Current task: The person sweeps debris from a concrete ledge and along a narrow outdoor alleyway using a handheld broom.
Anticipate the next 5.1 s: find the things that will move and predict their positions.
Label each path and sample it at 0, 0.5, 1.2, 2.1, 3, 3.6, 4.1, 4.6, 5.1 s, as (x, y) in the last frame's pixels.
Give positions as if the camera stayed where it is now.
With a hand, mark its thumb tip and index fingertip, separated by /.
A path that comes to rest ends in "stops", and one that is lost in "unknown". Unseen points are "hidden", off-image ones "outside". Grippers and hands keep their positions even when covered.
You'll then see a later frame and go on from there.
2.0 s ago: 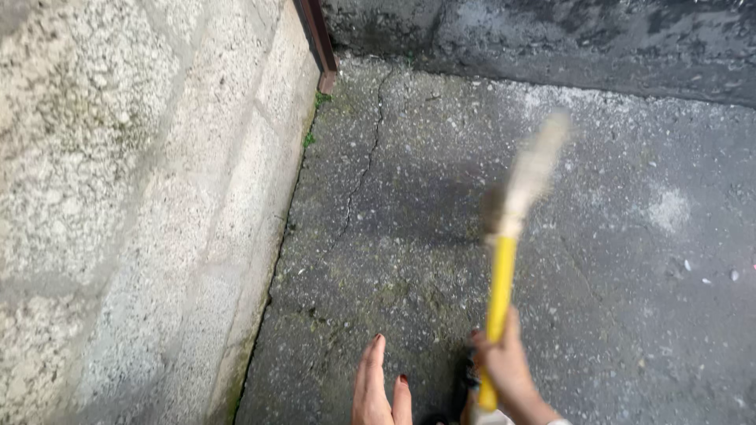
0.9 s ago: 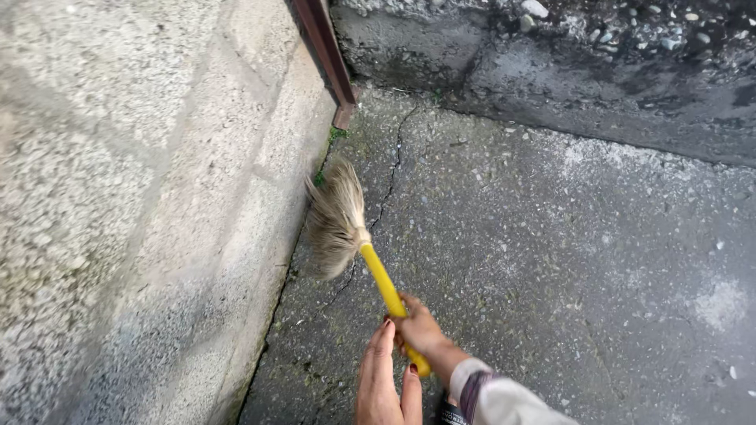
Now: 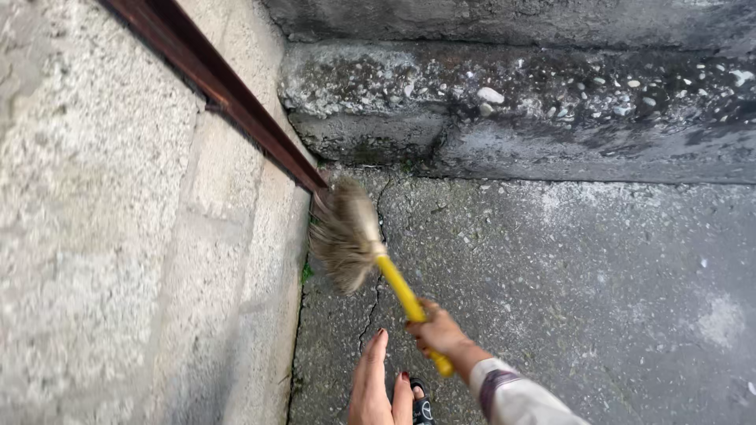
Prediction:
hand broom with yellow handle: (383, 261) (638, 229) (678, 106) outside outside outside outside outside outside
left hand: (399, 379)/(379, 337) (367, 319)/(353, 282) (391, 247)/(370, 205) (394, 99)/(368, 24) (315, 78)/(288, 15) (340, 83)/(316, 12) (402, 26)/outside outside (516, 12)/outside
right hand: (409, 325)/(417, 298) (560, 316)/(563, 315) (645, 157)/(634, 164) outside outside outside outside outside outside

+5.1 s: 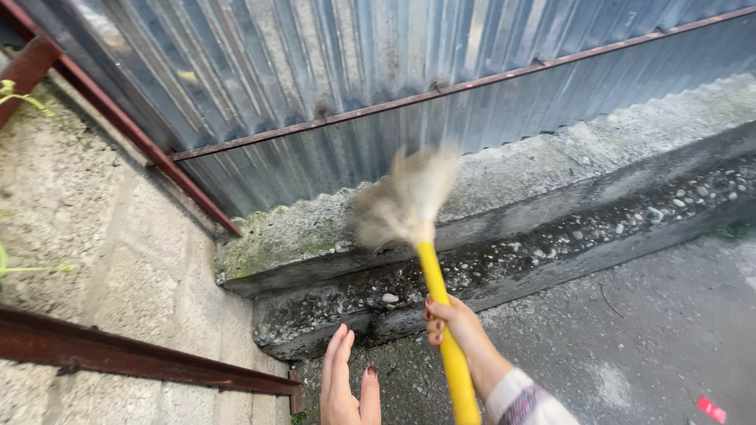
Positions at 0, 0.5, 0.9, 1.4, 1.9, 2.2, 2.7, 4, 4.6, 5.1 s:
hand broom with yellow handle: (425, 247) (529, 223) (515, 227) (521, 244) (575, 212) (676, 213) (676, 174) outside outside outside
left hand: (364, 370)/(346, 335) (375, 380)/(357, 343) (406, 361)/(391, 321) (454, 349)/(446, 309) (502, 284)/(506, 251) (507, 254)/(514, 223) (566, 216)/(571, 187) (680, 198)/(686, 170) (733, 165)/(741, 141) (740, 156)/(746, 133)
right hand: (429, 302)/(431, 297) (490, 277)/(499, 274) (518, 254)/(517, 256) (548, 276)/(538, 279) (576, 269)/(574, 255) (641, 237)/(642, 239) (694, 206)/(685, 208) outside outside outside

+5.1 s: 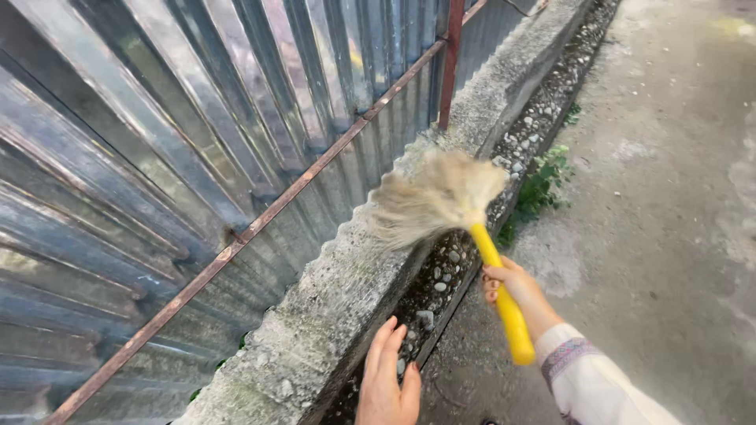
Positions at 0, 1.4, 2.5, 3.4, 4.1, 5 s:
hand broom with yellow handle: (477, 230) (540, 140) (562, 76) (529, 75) (575, 33) (583, 13)
left hand: (410, 367)/(399, 329) (485, 274)/(472, 247) (489, 153)/(482, 137) (563, 123)/(551, 116) (564, 78)/(566, 86) (561, 56)/(563, 65)
right hand: (481, 271)/(480, 259) (527, 196)/(536, 175) (531, 122)/(549, 110) (526, 111)/(524, 112) (555, 76)/(554, 76) (557, 53)/(564, 48)

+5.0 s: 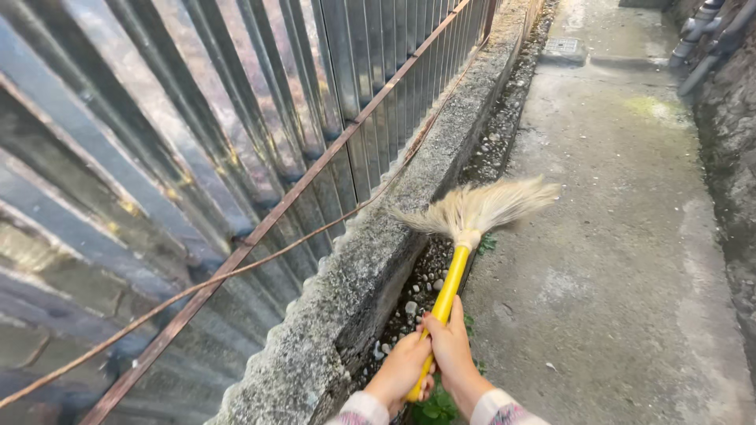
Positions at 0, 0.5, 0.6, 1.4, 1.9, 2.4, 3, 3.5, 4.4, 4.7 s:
hand broom with yellow handle: (462, 251) (468, 207) (452, 199) (511, 184) (501, 175) (502, 152) (520, 125) (505, 109) (509, 68) (550, 66)
left hand: (430, 335)/(436, 349) (449, 290)/(455, 301) (460, 288)/(464, 287) (512, 240)/(517, 255) (509, 221)/(516, 240) (514, 196)/(520, 206) (507, 171)/(508, 187) (500, 152)/(503, 164) (530, 118)/(532, 126) (539, 112)/(541, 124)
right hand: (427, 319)/(440, 297) (444, 277)/(456, 254) (446, 272)/(454, 248) (497, 235)/(499, 223) (493, 220)/(491, 214) (497, 194)/(495, 192) (499, 167)/(501, 165) (491, 148)/(493, 145) (519, 113)/(520, 103) (533, 104)/(536, 99)

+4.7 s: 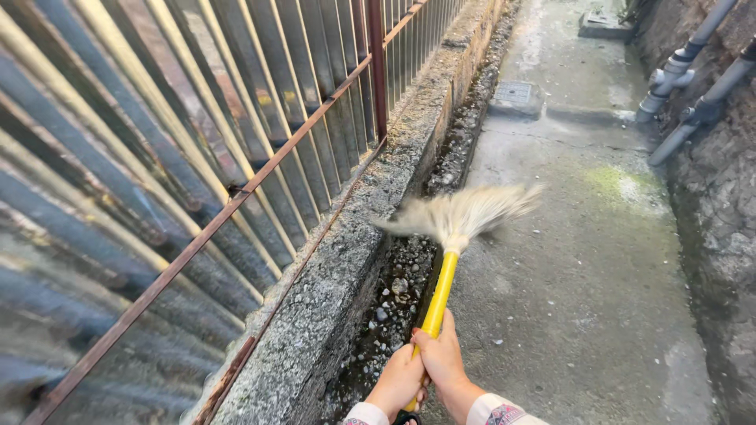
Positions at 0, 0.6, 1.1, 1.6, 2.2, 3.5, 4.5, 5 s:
hand broom with yellow handle: (451, 256) (453, 193) (462, 178) (468, 148) (464, 125) (484, 60) (488, 78) (493, 104)
left hand: (426, 346)/(430, 364) (430, 280)/(437, 292) (440, 256)/(450, 267) (461, 224)/(469, 230) (489, 182)/(494, 190) (488, 111)/(491, 121) (521, 124)/(517, 130) (478, 166)/(478, 170)
right hand: (417, 333)/(429, 307) (422, 267)/(442, 240) (433, 247)/(455, 222) (456, 209)/(470, 183) (479, 176)/(479, 160) (480, 103)/(490, 90) (501, 98)/(501, 101) (509, 127)/(507, 128)

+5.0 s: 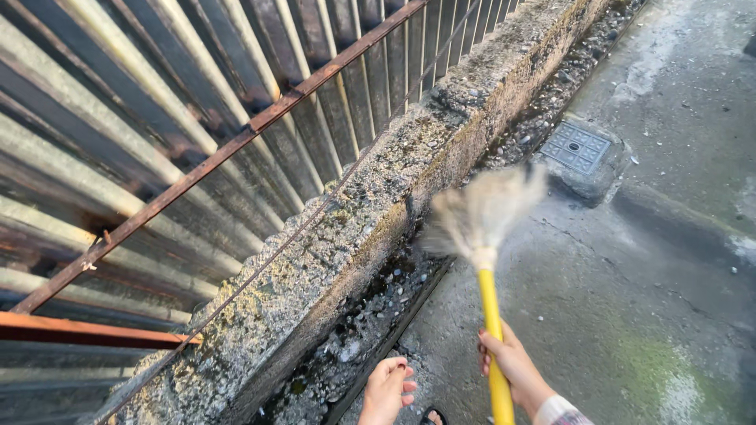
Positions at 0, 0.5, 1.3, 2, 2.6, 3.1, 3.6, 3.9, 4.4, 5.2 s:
hand broom with yellow handle: (486, 274) (450, 318) (360, 355) outside outside outside outside outside outside outside
left hand: (402, 367)/(406, 363) (363, 423)/(370, 418) outside outside outside outside outside outside outside outside
right hand: (480, 339)/(481, 333) (428, 375)/(435, 366) (360, 392)/(362, 387) outside outside outside outside outside outside outside

